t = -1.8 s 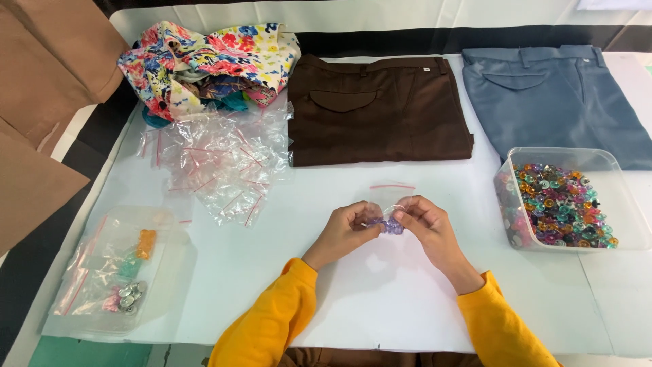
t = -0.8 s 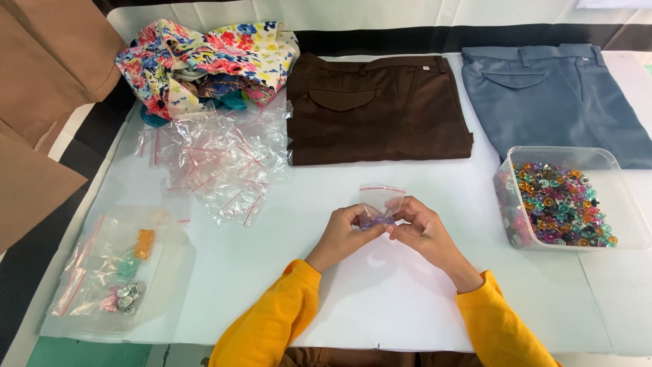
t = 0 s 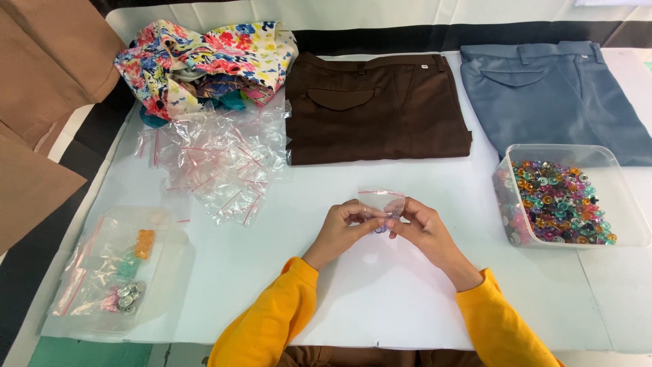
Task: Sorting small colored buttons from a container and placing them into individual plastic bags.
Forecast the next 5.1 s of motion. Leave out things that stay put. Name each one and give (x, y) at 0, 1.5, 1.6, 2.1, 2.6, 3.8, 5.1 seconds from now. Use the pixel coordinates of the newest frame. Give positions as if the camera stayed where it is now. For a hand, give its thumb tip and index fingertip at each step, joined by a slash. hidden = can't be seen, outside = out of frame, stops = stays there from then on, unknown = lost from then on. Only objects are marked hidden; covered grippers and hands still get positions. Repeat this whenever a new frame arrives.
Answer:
small zip bag of purple buttons: (381, 211) (400, 211) (401, 211) (397, 212) (396, 213) (394, 206) (380, 234)
left hand: (382, 223)/(383, 217) (386, 230)/(383, 226) (387, 232)/(384, 229) (383, 233)/(380, 231) (376, 223)/(375, 226) (387, 223)/(391, 214) (367, 210)/(368, 212)
right hand: (387, 222)/(383, 214) (388, 220)/(384, 222) (387, 222)/(382, 224) (383, 223)/(379, 223) (389, 216)/(383, 215) (393, 219)/(392, 201) (395, 206)/(390, 213)

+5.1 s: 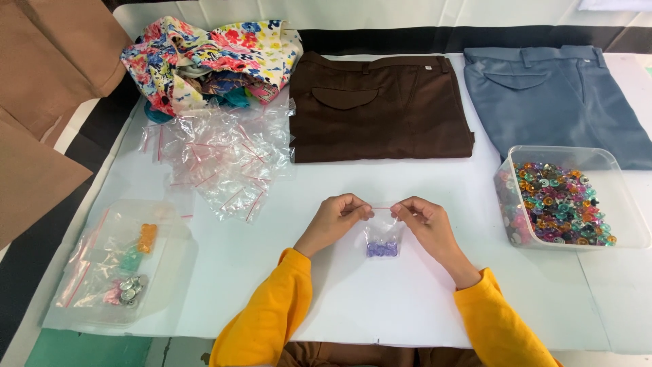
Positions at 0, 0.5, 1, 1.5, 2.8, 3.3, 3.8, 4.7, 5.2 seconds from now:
small zip bag of purple buttons: (382, 233) (384, 231) (385, 239) (386, 239) (383, 225) (382, 227) (382, 238) (376, 235) (352, 267)
left hand: (369, 209)/(370, 211) (372, 210)/(373, 212) (380, 219)/(381, 219) (384, 217)/(384, 216) (372, 205)/(370, 204) (374, 211)/(372, 207) (383, 217)/(381, 217) (374, 216)/(370, 217) (335, 254)/(331, 256)
right hand: (397, 206)/(392, 213) (391, 209)/(391, 210) (387, 217)/(385, 218) (387, 216)/(383, 214) (401, 205)/(396, 207) (398, 206)/(395, 210) (386, 217)/(382, 216) (393, 214)/(387, 211) (348, 238)/(344, 237)

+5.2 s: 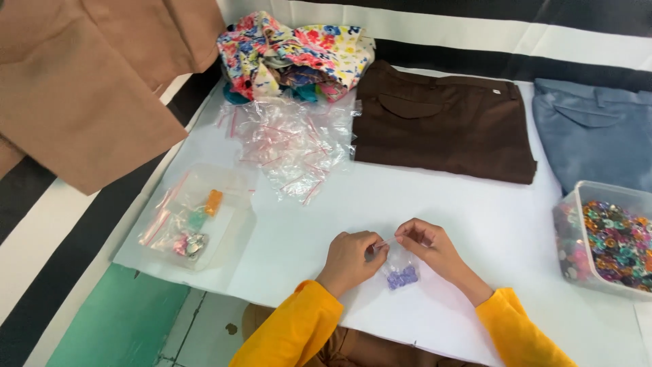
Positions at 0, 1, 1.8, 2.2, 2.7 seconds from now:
small zip bag of purple buttons: (399, 266) (187, 201) stops
left hand: (386, 251)/(380, 252) (179, 207)/(172, 211) (179, 197)/(176, 201) (180, 200)/(164, 190) (244, 246)/(239, 232)
right hand: (399, 239)/(395, 237) (191, 178)/(186, 174) (197, 180)/(193, 169) (195, 185)/(184, 163) (256, 228)/(250, 218)

